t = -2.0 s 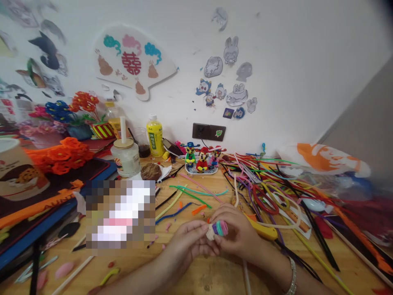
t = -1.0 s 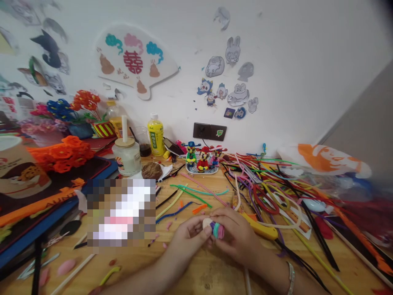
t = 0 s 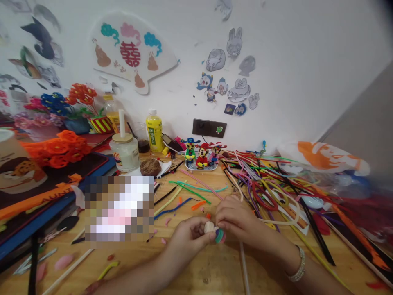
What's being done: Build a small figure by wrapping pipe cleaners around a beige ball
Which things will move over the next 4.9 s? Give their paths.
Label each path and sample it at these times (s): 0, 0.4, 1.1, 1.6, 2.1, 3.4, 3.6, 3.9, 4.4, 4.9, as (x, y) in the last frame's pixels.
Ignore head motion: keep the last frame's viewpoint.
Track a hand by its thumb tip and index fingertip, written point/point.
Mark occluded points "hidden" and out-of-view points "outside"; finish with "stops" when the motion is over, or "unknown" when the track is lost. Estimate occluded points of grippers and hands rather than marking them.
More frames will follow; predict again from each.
striped pipe cleaner figure with beige end: (214, 232) (214, 232) (214, 236) (212, 228) (211, 227) (207, 225) (207, 224) (208, 226) (211, 232) (212, 233)
left hand: (220, 235)/(217, 234) (219, 235)/(216, 233) (218, 231)/(211, 236) (214, 229)/(213, 216) (213, 229)/(207, 221) (213, 228)/(206, 223) (213, 227)/(205, 222) (213, 227)/(206, 223) (217, 232)/(210, 228) (217, 233)/(210, 229)
right hand: (217, 227)/(218, 231) (217, 226)/(218, 232) (213, 231)/(215, 234) (216, 222)/(217, 227) (215, 219)/(214, 225) (215, 225)/(209, 230) (214, 224)/(209, 228) (213, 223)/(210, 227) (214, 225)/(213, 229) (210, 227)/(214, 228)

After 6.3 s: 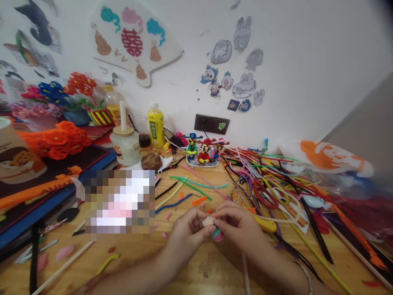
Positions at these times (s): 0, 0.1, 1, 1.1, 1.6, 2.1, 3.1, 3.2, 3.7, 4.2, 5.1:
striped pipe cleaner figure with beige end: (213, 228) (213, 228) (210, 227) (210, 227) (212, 227) (214, 235) (214, 234) (214, 234) (215, 228) (220, 228) (218, 221)
left hand: (217, 226)/(209, 224) (217, 227)/(209, 224) (217, 228)/(208, 224) (218, 227)/(209, 224) (216, 223)/(211, 219) (219, 226)/(223, 223) (217, 225)/(221, 228) (215, 223)/(221, 227) (217, 219)/(216, 214) (217, 226)/(219, 214) (217, 225)/(217, 212)
right hand: (214, 221)/(210, 221) (213, 221)/(211, 221) (219, 227)/(210, 233) (219, 229)/(210, 237) (217, 226)/(209, 232) (216, 225)/(207, 225) (223, 235)/(209, 234) (223, 234)/(209, 232) (221, 223)/(216, 222) (216, 214)/(218, 220) (223, 224)/(215, 225)

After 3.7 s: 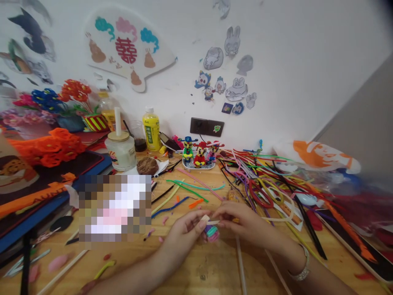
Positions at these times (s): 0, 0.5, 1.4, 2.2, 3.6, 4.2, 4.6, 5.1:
striped pipe cleaner figure with beige end: (211, 230) (216, 230) (214, 223) (211, 223) (217, 237) (213, 221) (208, 216) (215, 233)
left hand: (212, 220)/(212, 216) (213, 227)/(215, 216) (212, 226)/(213, 214) (209, 226)/(212, 217) (218, 234)/(216, 232) (210, 224)/(212, 214) (208, 219)/(207, 212) (214, 234)/(216, 231)
right hand: (217, 224)/(212, 224) (212, 216)/(214, 222) (219, 225)/(212, 228) unknown

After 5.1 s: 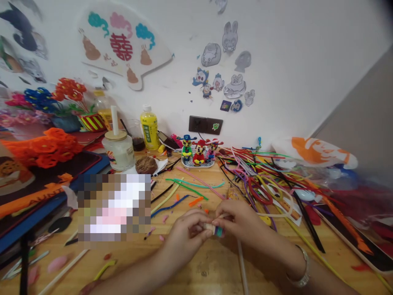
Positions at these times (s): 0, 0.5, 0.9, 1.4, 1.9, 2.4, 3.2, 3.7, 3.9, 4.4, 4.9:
striped pipe cleaner figure with beige end: (215, 230) (209, 211) (209, 218) (214, 219) (209, 217) (216, 225) (209, 212) (208, 215) (208, 218) stops
left hand: (214, 231)/(216, 228) (207, 217)/(203, 211) (210, 221)/(206, 218) (212, 225)/(207, 219) (211, 220)/(205, 215) (214, 227)/(211, 221) (204, 214)/(206, 212) (208, 217)/(207, 216) (210, 219)/(208, 219) (209, 220)/(208, 223) (206, 218)/(206, 219)
right hand: (213, 222)/(217, 226) (212, 216)/(210, 225) (215, 226)/(216, 231) (213, 210)/(215, 219) unknown

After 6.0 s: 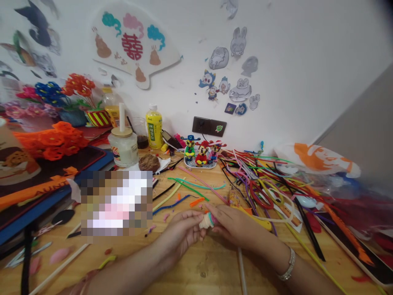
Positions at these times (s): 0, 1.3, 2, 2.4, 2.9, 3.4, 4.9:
striped pipe cleaner figure with beige end: (208, 220) (210, 222) (210, 222) (207, 222) (208, 223) (211, 227) (209, 232)
left hand: (207, 216)/(206, 219) (210, 220)/(207, 221) (210, 220)/(206, 221) (209, 218)/(206, 223) (208, 218)/(206, 223) (212, 222)/(218, 229) (211, 222)/(211, 233)
right hand: (213, 227)/(203, 206) (215, 226)/(203, 218) (215, 227)/(207, 222) (211, 223)/(204, 223) (214, 222)/(206, 221) (218, 226)/(208, 223) (217, 236)/(207, 231)

